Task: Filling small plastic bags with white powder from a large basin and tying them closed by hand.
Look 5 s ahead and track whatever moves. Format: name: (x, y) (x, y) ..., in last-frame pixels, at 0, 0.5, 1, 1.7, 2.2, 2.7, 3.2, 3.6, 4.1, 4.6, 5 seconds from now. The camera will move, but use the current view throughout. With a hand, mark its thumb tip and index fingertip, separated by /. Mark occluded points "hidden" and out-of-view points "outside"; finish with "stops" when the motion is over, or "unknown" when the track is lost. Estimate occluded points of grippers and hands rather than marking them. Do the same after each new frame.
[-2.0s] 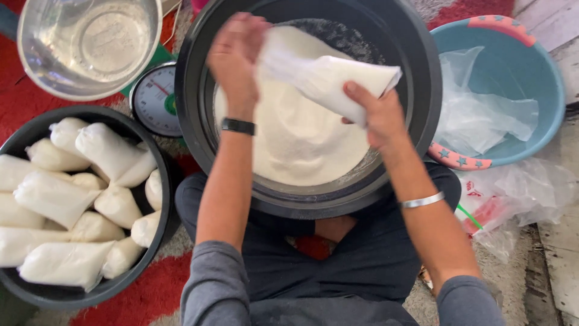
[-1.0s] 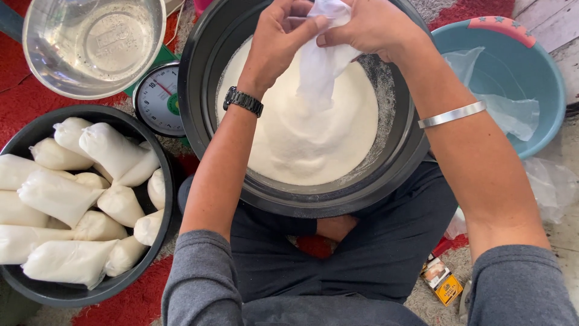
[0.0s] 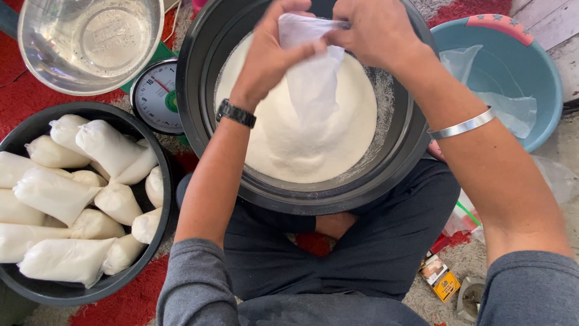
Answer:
small clear plastic powder bag: (310, 62) (316, 81) (314, 81) (334, 41) (402, 11) (513, 74) (456, 84) stops
knotted bag of white powder: (107, 147) (107, 147) (107, 147) (107, 147) (107, 147) (107, 147) (107, 147) (107, 147) (98, 129) (90, 134) (244, 80)
left hand: (311, 49)/(308, 21) (312, 79)/(308, 71) (319, 101)/(310, 73) (298, 98)/(305, 85) (305, 94)/(299, 79) (303, 91)/(306, 89) (290, 82)/(290, 79) (132, 79)/(119, 65) (115, 122)/(64, 110) (108, 134)/(54, 119) (258, 97)/(223, 52)
right hand: (327, 39)/(341, 34) (336, 45)/(329, 40) (333, 45)/(316, 38) (360, 22)/(344, 11) outside (499, 100)/(503, 98) (492, 75)/(494, 87) (392, 72)/(396, 53) (364, 92)/(367, 76) (348, 95)/(352, 74) (274, 132)/(278, 56)

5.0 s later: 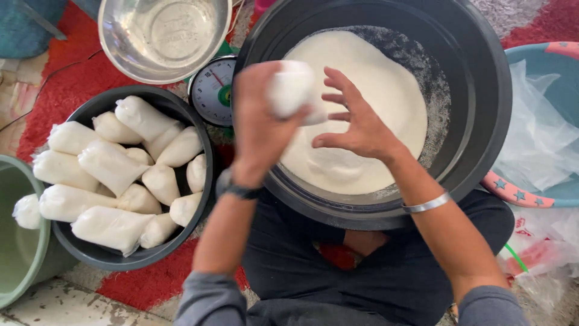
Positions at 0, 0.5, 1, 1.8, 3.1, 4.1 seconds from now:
knotted bag of white powder: (294, 91) (363, 93) (356, 101) (358, 104) (364, 95) (363, 98)
left hand: (306, 110)/(281, 66) (361, 88)/(366, 80) (349, 94)/(351, 87) (346, 95)/(351, 92) (347, 78)/(351, 85) (353, 94)/(351, 94)
right hand: (316, 144)/(329, 71) (334, 113)/(362, 80) (337, 122)/(358, 84) (345, 125)/(361, 86) (351, 113)/(369, 74) (355, 117)/(366, 78)

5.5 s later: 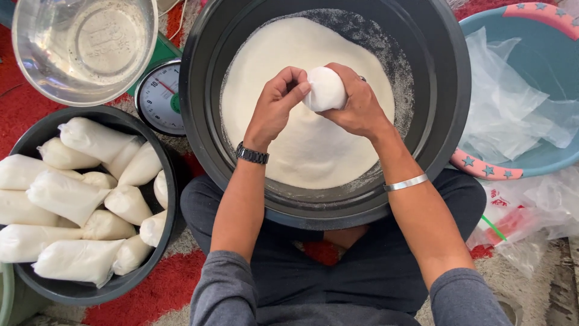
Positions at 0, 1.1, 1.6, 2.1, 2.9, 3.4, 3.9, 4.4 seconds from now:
left hand: (310, 84)/(308, 86) (314, 89)/(312, 89) (314, 82)/(314, 83) (323, 95)/(315, 81) (308, 81)/(311, 75) (304, 85)/(307, 82) (315, 91)/(318, 85) (312, 83)/(313, 81)
right hand: (316, 111)/(324, 69) (318, 116)/(322, 76) (318, 116)/(324, 74) (317, 117)/(321, 77) (319, 122)/(318, 82) (319, 120)/(319, 82) (319, 123)/(316, 87) (319, 123)/(316, 90)

